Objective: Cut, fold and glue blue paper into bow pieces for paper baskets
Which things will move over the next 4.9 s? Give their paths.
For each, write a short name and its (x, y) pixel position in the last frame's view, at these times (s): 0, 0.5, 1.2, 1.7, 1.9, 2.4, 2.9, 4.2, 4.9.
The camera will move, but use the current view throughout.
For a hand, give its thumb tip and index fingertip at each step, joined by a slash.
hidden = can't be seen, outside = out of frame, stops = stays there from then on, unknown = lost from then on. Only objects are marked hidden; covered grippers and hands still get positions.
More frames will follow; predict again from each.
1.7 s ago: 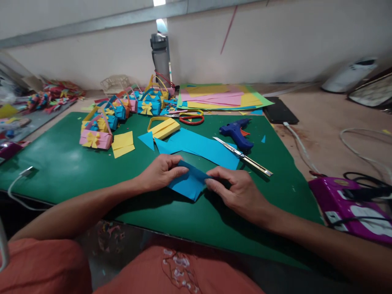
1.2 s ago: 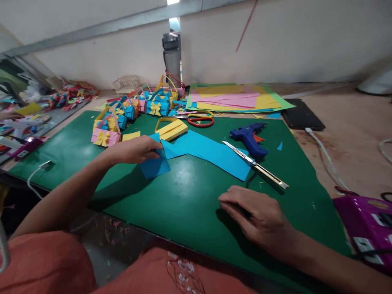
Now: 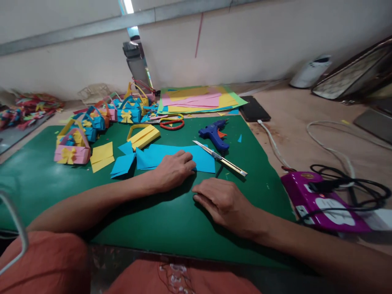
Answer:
wide blue paper strip: (178, 154) (189, 166) (187, 171) (183, 163) (180, 156) (181, 155) (183, 154) (179, 153) (178, 142)
long blue paper strip: hidden hidden hidden (175, 165) (175, 165) (175, 165) (175, 165) (176, 165) (179, 153)
blue paper triangle: (142, 161) (142, 161) (142, 161) (142, 161) (142, 161) (142, 161) (158, 155) (125, 152) (125, 152)
left hand: (193, 170)/(189, 168) (188, 181)/(191, 175) (171, 175)/(170, 174) (167, 171)/(166, 170) (179, 190)/(178, 184) (171, 183)/(166, 177) (156, 154)/(155, 155) (159, 168)/(161, 169) (166, 158)/(167, 159)
right hand: (196, 194)/(193, 196) (198, 188)/(197, 190) (211, 184)/(212, 185) (218, 175)/(216, 182) (217, 173)/(215, 180) (211, 171)/(209, 177) stops

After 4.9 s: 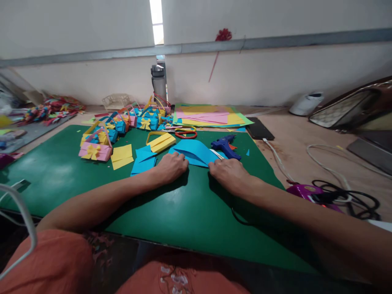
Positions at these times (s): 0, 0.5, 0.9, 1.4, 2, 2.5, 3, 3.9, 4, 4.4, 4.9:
wide blue paper strip: (195, 149) (199, 153) (199, 155) (196, 150) (196, 145) (193, 136) (204, 120) (205, 128) stops
long blue paper strip: (194, 160) (197, 163) (195, 162) (193, 161) (186, 148) (182, 139) (192, 127) stops
blue paper triangle: (144, 154) (144, 154) (144, 154) (144, 154) (144, 154) (144, 154) (144, 154) (144, 154) (144, 154) (143, 151) (175, 139)
left hand: (182, 163)/(181, 165) (184, 160)/(184, 159) (182, 160)/(180, 161) (186, 163)/(184, 160) (190, 163)/(188, 158) (191, 165)/(187, 163) (198, 182)/(193, 177) (201, 194)/(198, 190) (201, 194)/(198, 190) (200, 192)/(199, 190) (149, 149)/(153, 143)

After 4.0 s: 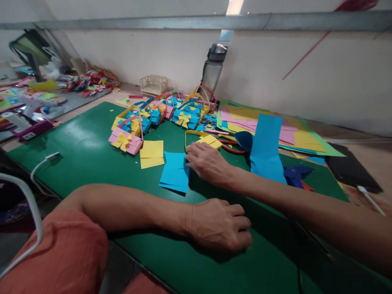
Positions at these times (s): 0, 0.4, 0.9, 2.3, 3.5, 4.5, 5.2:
blue paper triangle: (176, 161) (177, 157) (229, 160) (252, 240) (255, 226) stops
blue paper triangle: hidden hidden (182, 154) (243, 242) (239, 242) (243, 247) (244, 246)
left hand: (251, 249)/(241, 235) (248, 246)/(242, 235) (183, 155)/(189, 148) (244, 247)/(236, 240) (235, 250)/(228, 244) outside/(234, 247) outside/(235, 247)
right hand: (187, 162)/(188, 162) (188, 159)/(188, 163) (237, 169)/(239, 178) (295, 232)/(297, 230) (268, 236)/(277, 255) (265, 236)/(282, 264) (266, 234)/(281, 260)

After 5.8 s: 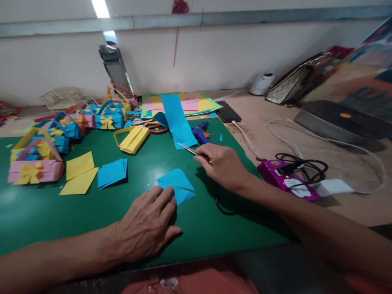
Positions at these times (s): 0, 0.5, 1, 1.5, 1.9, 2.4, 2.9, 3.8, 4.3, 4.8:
blue paper triangle: (180, 194) (180, 194) (180, 193) (176, 194) (177, 196) (163, 188) (163, 188) (163, 188) (163, 188) (178, 193)
metal craft knife: (190, 150) (190, 150) (190, 150) (190, 150) (190, 150) (241, 200) (246, 189) (316, 154) (183, 133) (183, 133)
blue hot glue gun: (201, 133) (202, 132) (254, 88) (216, 162) (216, 132) (222, 117) (226, 118) (246, 122) (259, 125) (212, 166)
left hand: (180, 229)/(174, 203) (180, 229)/(172, 205) (178, 228)/(179, 200) (185, 251)/(178, 202) (182, 235)/(176, 203) (211, 204)/(209, 203) (216, 195)/(222, 206) (240, 153)/(257, 155) (184, 125)/(191, 117) (177, 210)/(173, 203)
right hand: (196, 156)/(196, 157) (205, 138)/(205, 125) (225, 114)/(237, 108) (203, 178)/(207, 169) (202, 150)/(204, 146) (205, 134)/(209, 135) (203, 134)/(210, 135) unknown

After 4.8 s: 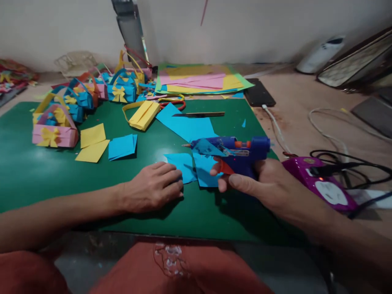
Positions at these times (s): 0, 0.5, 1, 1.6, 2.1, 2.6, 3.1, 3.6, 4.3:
blue paper triangle: (187, 176) (187, 179) (186, 180) (174, 176) (170, 172) (170, 174) (169, 178) (171, 178) (167, 174)
blue hot glue gun: (234, 153) (225, 136) (189, 136) (185, 141) (186, 138) (202, 157) (189, 156) (188, 155) (191, 162)
left hand: (184, 193)/(181, 185) (178, 191)/(174, 189) (179, 191)/(175, 189) (175, 198)/(169, 194) (167, 195)/(170, 188) (167, 195)/(168, 189) (167, 197)/(167, 189) (167, 196)/(166, 190) (166, 196)/(163, 192)
right hand: (218, 171)/(218, 176) (212, 152)/(212, 151) (188, 153)/(183, 131) (185, 156)/(182, 135) (186, 151)/(181, 131) (187, 177)/(194, 175) (178, 175)/(191, 177) (177, 173)/(192, 175) (180, 179)/(197, 183)

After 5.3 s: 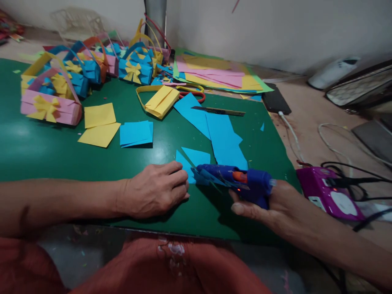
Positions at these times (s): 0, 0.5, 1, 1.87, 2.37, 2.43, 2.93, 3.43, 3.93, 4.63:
blue paper triangle: (186, 168) (186, 169) (188, 172) (188, 172) (185, 168) (185, 168) (185, 170) (187, 173) (192, 173) (191, 173)
blue hot glue gun: (238, 180) (247, 191) (260, 203) (256, 202) (233, 176) (231, 175) (219, 161) (213, 152) (280, 113) (253, 147)
right hand: (225, 197)/(236, 201) (233, 212)/(248, 218) (243, 221)/(252, 224) (240, 219)/(253, 225) (221, 197)/(234, 200) (220, 195)/(232, 197) (210, 180)/(222, 183) (203, 168)/(213, 170) (284, 131)/(289, 105) (256, 153)/(252, 145)

